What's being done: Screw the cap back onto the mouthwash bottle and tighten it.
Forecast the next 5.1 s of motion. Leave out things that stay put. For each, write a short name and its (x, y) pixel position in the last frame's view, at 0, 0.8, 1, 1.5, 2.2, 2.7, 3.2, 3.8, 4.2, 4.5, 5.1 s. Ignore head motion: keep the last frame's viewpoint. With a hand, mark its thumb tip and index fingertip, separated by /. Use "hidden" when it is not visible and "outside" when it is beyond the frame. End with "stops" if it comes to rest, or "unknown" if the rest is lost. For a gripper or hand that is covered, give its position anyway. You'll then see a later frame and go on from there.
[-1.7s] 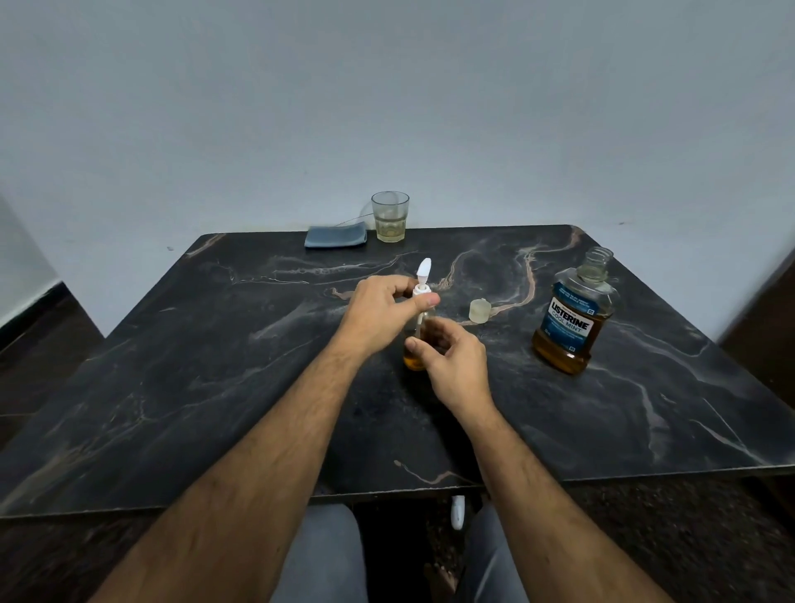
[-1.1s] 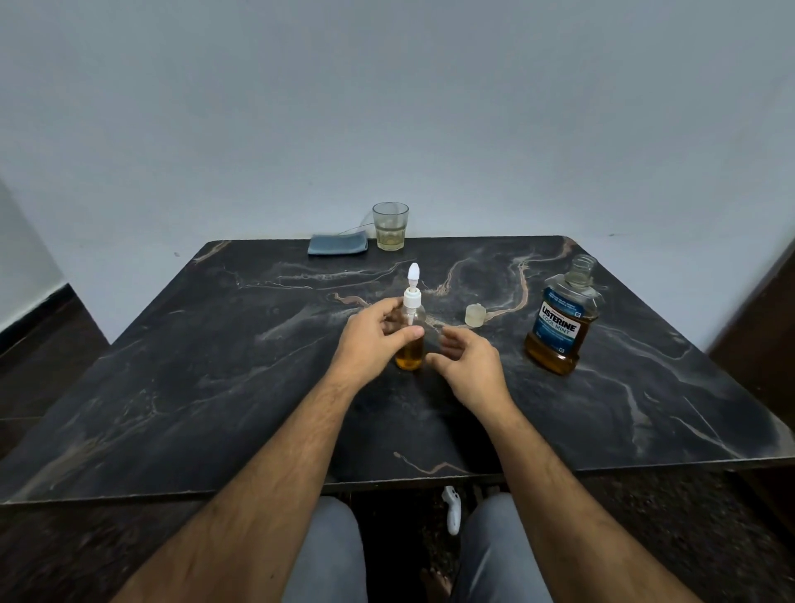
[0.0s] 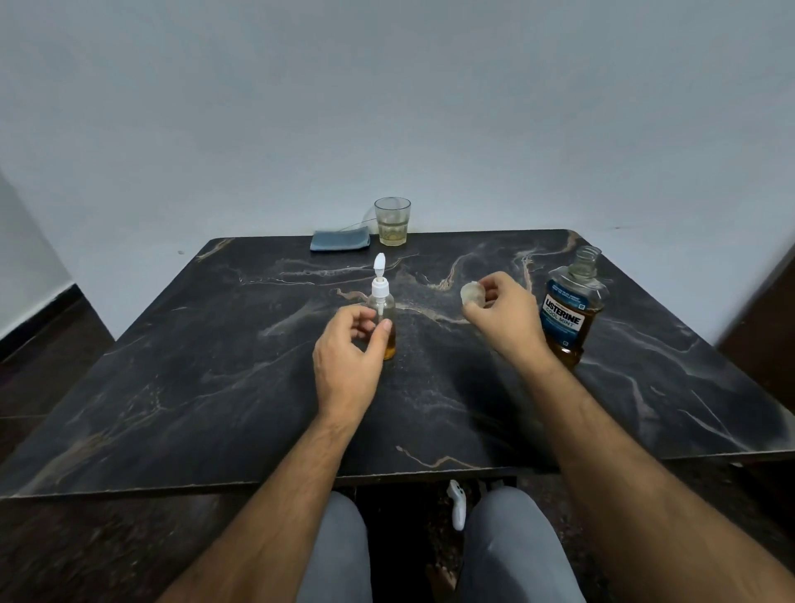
translucent mouthwash cap: (472, 295) (615, 238) (603, 240) (584, 257) (582, 261) (581, 261) (580, 259) (574, 260) (581, 264) (580, 263) (624, 251)
Listerine mouthwash bottle: (570, 313) (570, 313) (569, 315) (567, 320) (565, 319) (565, 319) (565, 320) (562, 322) (565, 321) (563, 319) (604, 306)
left hand: (388, 322)/(375, 314) (570, 304)/(537, 255) (578, 315)/(555, 269) (563, 318)/(560, 296) (563, 315)/(558, 295) (563, 314)/(556, 295) (564, 315)/(550, 295) (560, 316)/(545, 294) (546, 322)/(534, 289) (535, 323)/(536, 306) (568, 319)/(586, 291)
right hand: (468, 291)/(475, 289) (617, 231)/(607, 216) (612, 241)/(591, 229) (594, 259)/(565, 243) (577, 267)/(572, 251) (567, 260)/(575, 253) (553, 256)/(587, 256) (564, 234)/(576, 249) (624, 278)/(617, 278) (561, 350)/(570, 320) (599, 330)/(614, 317)

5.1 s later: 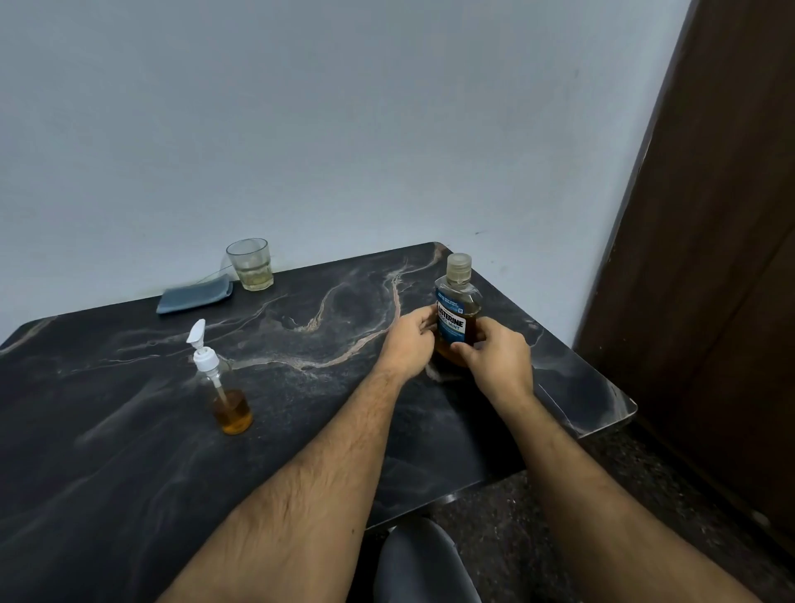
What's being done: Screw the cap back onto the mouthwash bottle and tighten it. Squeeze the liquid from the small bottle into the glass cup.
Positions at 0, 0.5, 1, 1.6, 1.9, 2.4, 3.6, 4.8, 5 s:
small clear pump bottle: (222, 394) (222, 394) (222, 394) (222, 394) (222, 394) (222, 394) (222, 394) (323, 379) (318, 388)
clear glass cup: (251, 265) (251, 265) (251, 265) (251, 265) (251, 265) (248, 260) (172, 356) (242, 372) (241, 372)
left hand: (425, 340)/(438, 308) (416, 341)/(413, 312) (297, 391)/(304, 373) (169, 357)/(171, 344) (201, 287)/(194, 277) (245, 272)/(243, 264) (191, 361)/(137, 335) (259, 386)/(217, 345) (258, 386)/(215, 344)
right hand: (453, 344)/(465, 328) (466, 337)/(486, 320) (345, 363)/(354, 358) (265, 333)/(272, 326) (269, 285)/(277, 269) (251, 279)/(260, 263) (235, 401)/(234, 343) (293, 356)/(305, 297) (291, 363)/(295, 286)

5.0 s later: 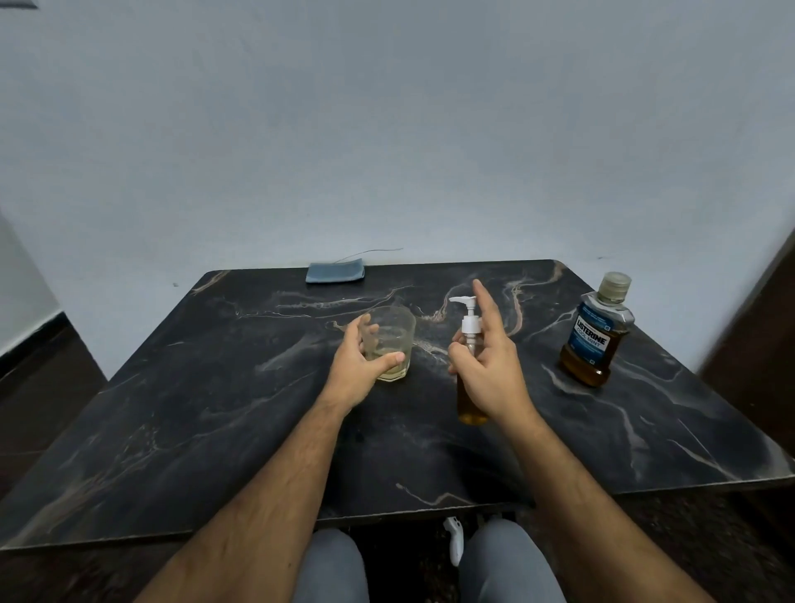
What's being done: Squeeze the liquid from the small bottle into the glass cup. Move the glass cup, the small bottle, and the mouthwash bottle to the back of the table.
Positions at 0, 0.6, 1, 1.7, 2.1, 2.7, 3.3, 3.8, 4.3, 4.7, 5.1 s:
small clear pump bottle: (472, 369) (438, 358) (432, 359) (433, 358) (433, 358) (451, 351) (456, 355) (453, 355) (457, 313) (439, 261) (425, 248)
clear glass cup: (389, 343) (389, 344) (389, 344) (388, 344) (389, 345) (388, 343) (388, 343) (388, 342) (387, 311) (378, 265) (386, 255)
left hand: (404, 358)/(370, 316) (403, 361)/(372, 318) (402, 362)/(371, 318) (402, 363)/(373, 318) (402, 363)/(374, 320) (402, 362)/(372, 320) (401, 362)/(370, 319) (405, 367)/(372, 321) (406, 332)/(368, 293) (390, 280)/(362, 252) (398, 267)/(370, 245)
right hand: (453, 342)/(476, 276) (407, 341)/(411, 295) (408, 342)/(409, 312) (411, 339)/(413, 306) (410, 339)/(412, 300) (436, 346)/(442, 295) (441, 361)/(447, 321) (446, 378)/(447, 345) (445, 330)/(459, 306) (429, 273)/(443, 258) (418, 255)/(433, 244)

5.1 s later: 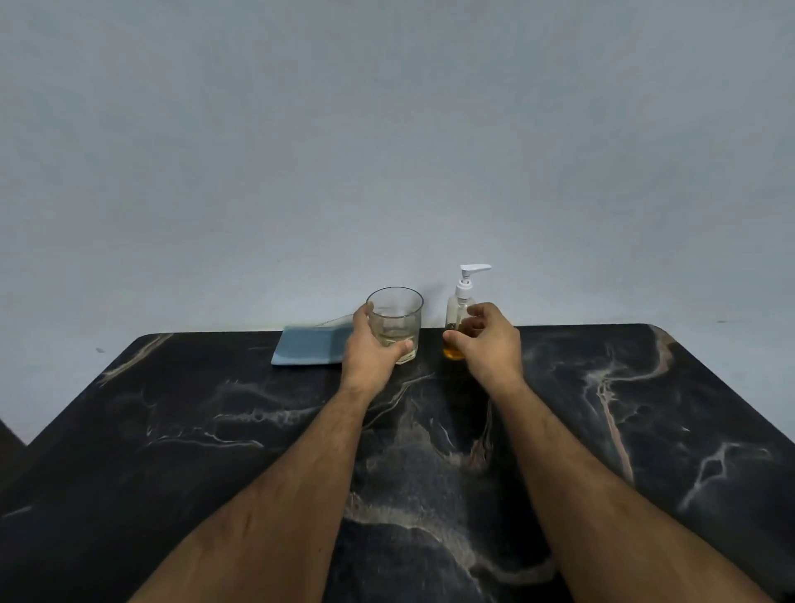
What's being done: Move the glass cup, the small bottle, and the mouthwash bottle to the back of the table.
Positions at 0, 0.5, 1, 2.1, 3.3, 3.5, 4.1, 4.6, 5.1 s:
translucent mouthwash cap: outside outside outside outside outside (785, 433) (585, 276) (544, 253) (546, 253)
Listerine mouthwash bottle: outside outside outside outside outside (709, 509) (564, 336) (533, 302) (535, 302)
left hand: (413, 346)/(371, 306) (415, 339)/(373, 301) (418, 343)/(361, 299) outside/(654, 578) (750, 572)/(736, 515) (667, 506)/(660, 462) (550, 338)/(534, 321) (520, 300)/(508, 291) (533, 322)/(510, 307)
right hand: (445, 331)/(469, 309) (447, 319)/(469, 301) (443, 329)/(473, 302) outside outside (761, 548)/(756, 490) (585, 342)/(586, 321) (546, 307)/(548, 291) (559, 321)/(575, 299)

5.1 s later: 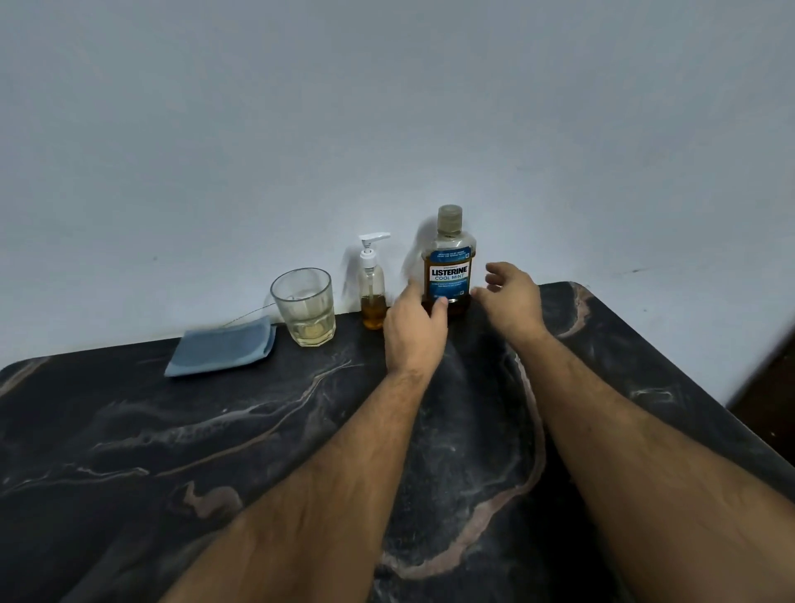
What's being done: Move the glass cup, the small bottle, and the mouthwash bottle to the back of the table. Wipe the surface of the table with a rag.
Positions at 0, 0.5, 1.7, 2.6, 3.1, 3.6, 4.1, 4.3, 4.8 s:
folded blue rag: (221, 348) (221, 348) (221, 348) (221, 348) (197, 353) (252, 563) outside outside outside
left hand: (443, 294)/(421, 281) (323, 487)/(285, 418) outside/(105, 592) (173, 362)/(159, 369) (153, 384)/(158, 380) outside/(153, 574) outside outside outside
right hand: (474, 289)/(490, 265) (385, 455)/(419, 388) outside/(369, 526) (248, 353)/(276, 360) (227, 353)/(233, 358) (253, 580)/(274, 546) outside unknown

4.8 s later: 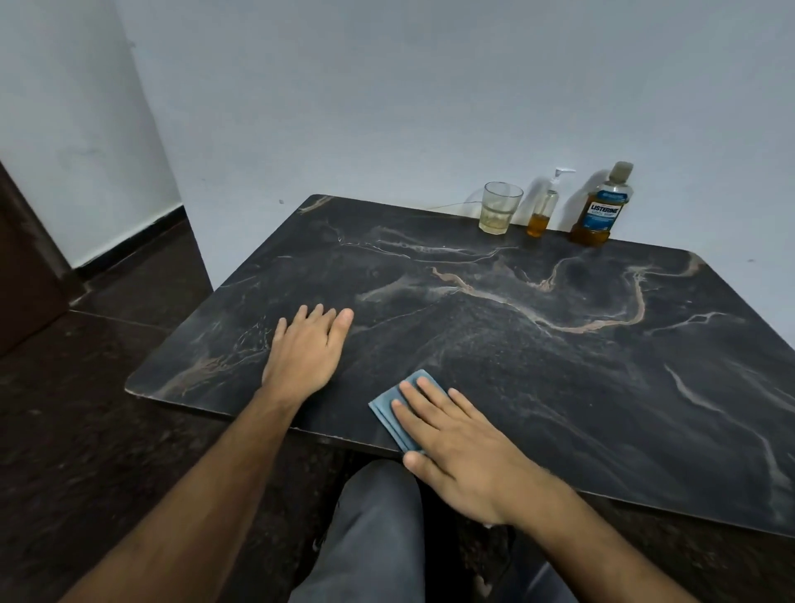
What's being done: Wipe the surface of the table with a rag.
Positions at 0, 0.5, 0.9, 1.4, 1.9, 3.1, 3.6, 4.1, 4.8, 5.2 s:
folded blue rag: (409, 410) (424, 329) (390, 342) (481, 372) (512, 414) (476, 333) (498, 300) (399, 315) (458, 416) (584, 366)
left hand: (343, 311)/(333, 307) (333, 309)/(327, 306) (326, 302)/(330, 311) (336, 316)/(323, 310) (344, 321)/(333, 312) (383, 307)/(373, 298) (378, 300)/(371, 294) (356, 276)/(363, 289) (374, 293)/(377, 304) (416, 292)/(413, 307)
right hand: (404, 452)/(392, 394) (415, 346)/(417, 317) (373, 362)/(381, 328) (465, 391)/(471, 355) (502, 453)/(497, 390) (445, 347)/(462, 320) (470, 306)/(489, 290) (374, 334)/(387, 303) (440, 455)/(440, 393) (566, 380)/(575, 352)

